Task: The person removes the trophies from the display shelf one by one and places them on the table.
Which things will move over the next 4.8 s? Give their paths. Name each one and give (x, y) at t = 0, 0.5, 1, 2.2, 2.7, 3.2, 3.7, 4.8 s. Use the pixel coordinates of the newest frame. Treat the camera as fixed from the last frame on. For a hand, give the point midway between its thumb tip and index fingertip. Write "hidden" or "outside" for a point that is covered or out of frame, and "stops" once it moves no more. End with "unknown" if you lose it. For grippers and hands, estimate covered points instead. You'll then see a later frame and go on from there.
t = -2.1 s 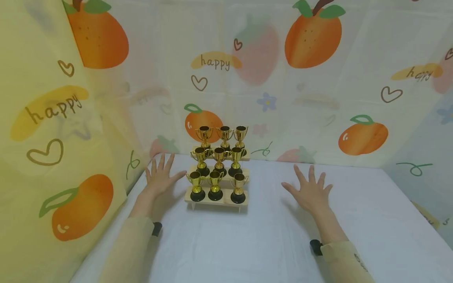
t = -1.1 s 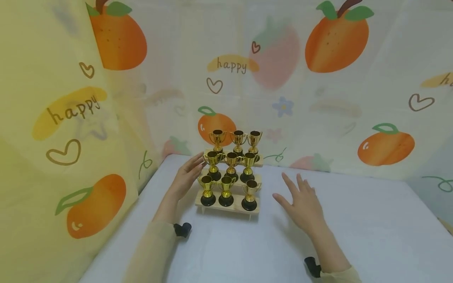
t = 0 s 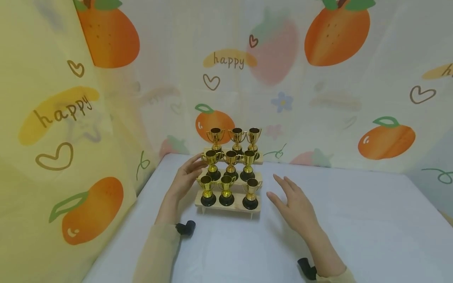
small gold trophy with black base: (251, 193) (251, 193) (251, 193) (251, 194) (250, 195) (257, 195) (275, 198) (282, 185)
right hand: (267, 183) (262, 182) (250, 182) (245, 187) (244, 188) (251, 189) (269, 192) (276, 176)

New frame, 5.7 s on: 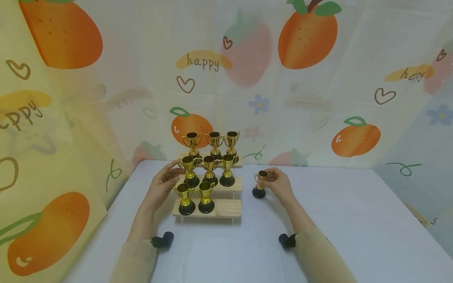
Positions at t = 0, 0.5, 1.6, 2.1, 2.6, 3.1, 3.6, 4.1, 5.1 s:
right hand: (256, 177) (256, 178) (256, 178) (256, 177) (258, 169) (255, 165) (237, 175) (214, 184) (201, 188)

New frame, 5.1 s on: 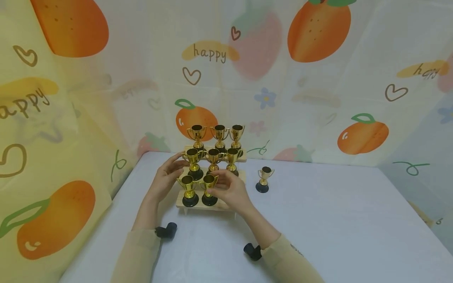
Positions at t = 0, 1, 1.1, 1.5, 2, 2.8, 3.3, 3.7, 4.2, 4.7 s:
small gold trophy with black base: (210, 190) (208, 191) (208, 192) (209, 193) (214, 193) (231, 194) (241, 194) (251, 192) (268, 189) (278, 185)
right hand: (204, 181) (204, 185) (204, 185) (204, 186) (210, 186) (227, 188) (237, 189) (248, 187) (264, 184) (275, 179)

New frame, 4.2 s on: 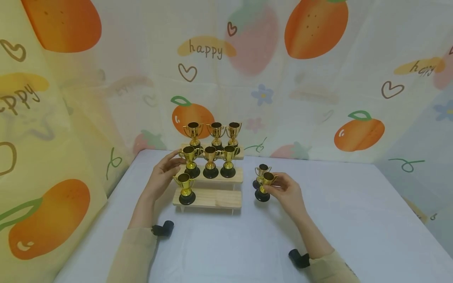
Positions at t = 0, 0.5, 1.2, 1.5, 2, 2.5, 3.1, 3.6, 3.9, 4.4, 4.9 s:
small gold trophy with black base: (265, 187) (276, 182) (281, 179) stops
right hand: (261, 182) (272, 177) (278, 173) stops

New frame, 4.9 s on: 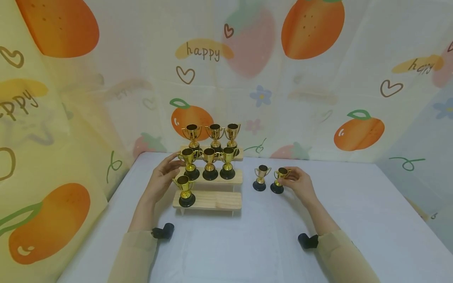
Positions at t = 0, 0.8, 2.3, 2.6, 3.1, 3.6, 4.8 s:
right hand: (276, 174) (282, 163) (222, 174) (211, 179) (198, 183) (188, 180) (179, 183)

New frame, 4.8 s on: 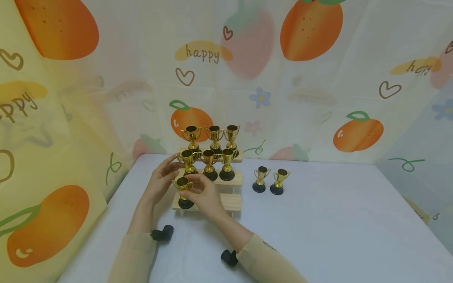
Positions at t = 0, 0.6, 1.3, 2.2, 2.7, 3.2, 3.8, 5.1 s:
small gold trophy with black base: (184, 193) (185, 192) (195, 192) (216, 192) (229, 192) (241, 190) (258, 188) (297, 183)
right hand: (179, 184) (180, 185) (189, 185) (210, 185) (224, 185) (237, 183) (256, 181) (294, 176)

